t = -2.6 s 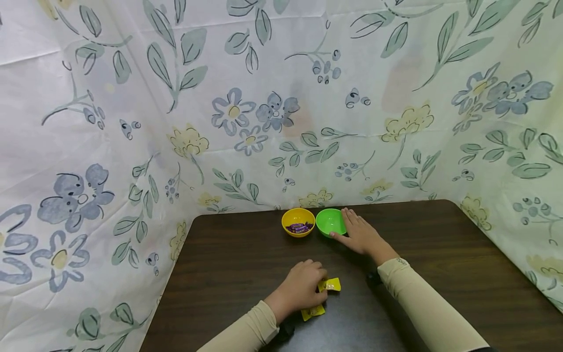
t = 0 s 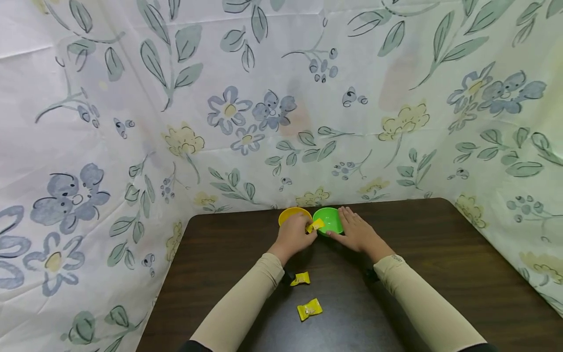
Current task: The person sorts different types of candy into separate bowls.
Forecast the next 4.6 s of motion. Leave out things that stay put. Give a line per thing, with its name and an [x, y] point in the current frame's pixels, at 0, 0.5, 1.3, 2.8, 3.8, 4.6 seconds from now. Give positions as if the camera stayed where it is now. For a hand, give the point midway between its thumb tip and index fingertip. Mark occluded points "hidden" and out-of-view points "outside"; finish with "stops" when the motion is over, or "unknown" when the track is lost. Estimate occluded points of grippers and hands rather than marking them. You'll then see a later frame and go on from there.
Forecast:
yellow wrapped candy: [315, 226] [322, 226] [333, 227] stops
left hand: [313, 232] [317, 227] [308, 236] [296, 273] [300, 282] [307, 279]

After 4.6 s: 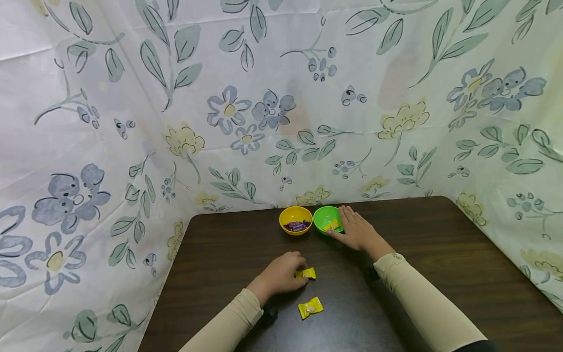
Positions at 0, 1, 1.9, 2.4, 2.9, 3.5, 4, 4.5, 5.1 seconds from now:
yellow wrapped candy: [305, 274] [309, 256] [312, 241] [314, 236] [317, 231] [321, 225] [324, 226] stops
left hand: [307, 278] [311, 260] [314, 245] [314, 241] [317, 237] [322, 228] [325, 220] [323, 224] [315, 231]

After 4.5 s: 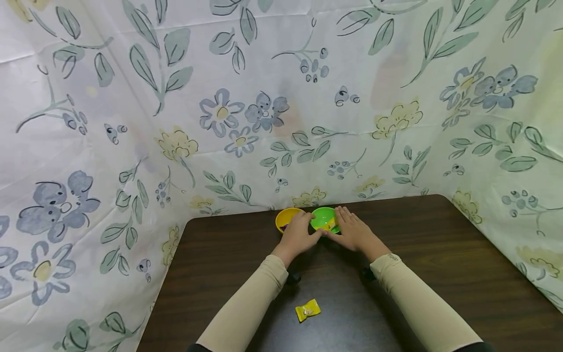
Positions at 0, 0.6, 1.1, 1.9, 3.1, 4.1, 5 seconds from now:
yellow wrapped candy: [308, 311] [308, 311] [308, 311] [308, 311] [307, 310] [310, 309] [310, 288]
left hand: [319, 225] [311, 232] [306, 241] [312, 273] [310, 314] [312, 313] [312, 290]

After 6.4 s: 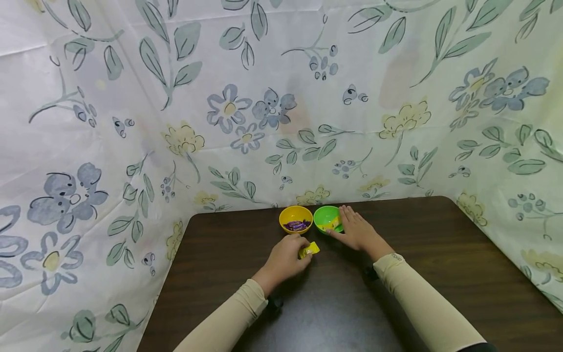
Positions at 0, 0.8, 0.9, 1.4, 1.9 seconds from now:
yellow wrapped candy: [309, 250] [317, 232] [318, 229] [322, 221] [332, 224]
left hand: [310, 253] [318, 235] [318, 232] [321, 222] [327, 218]

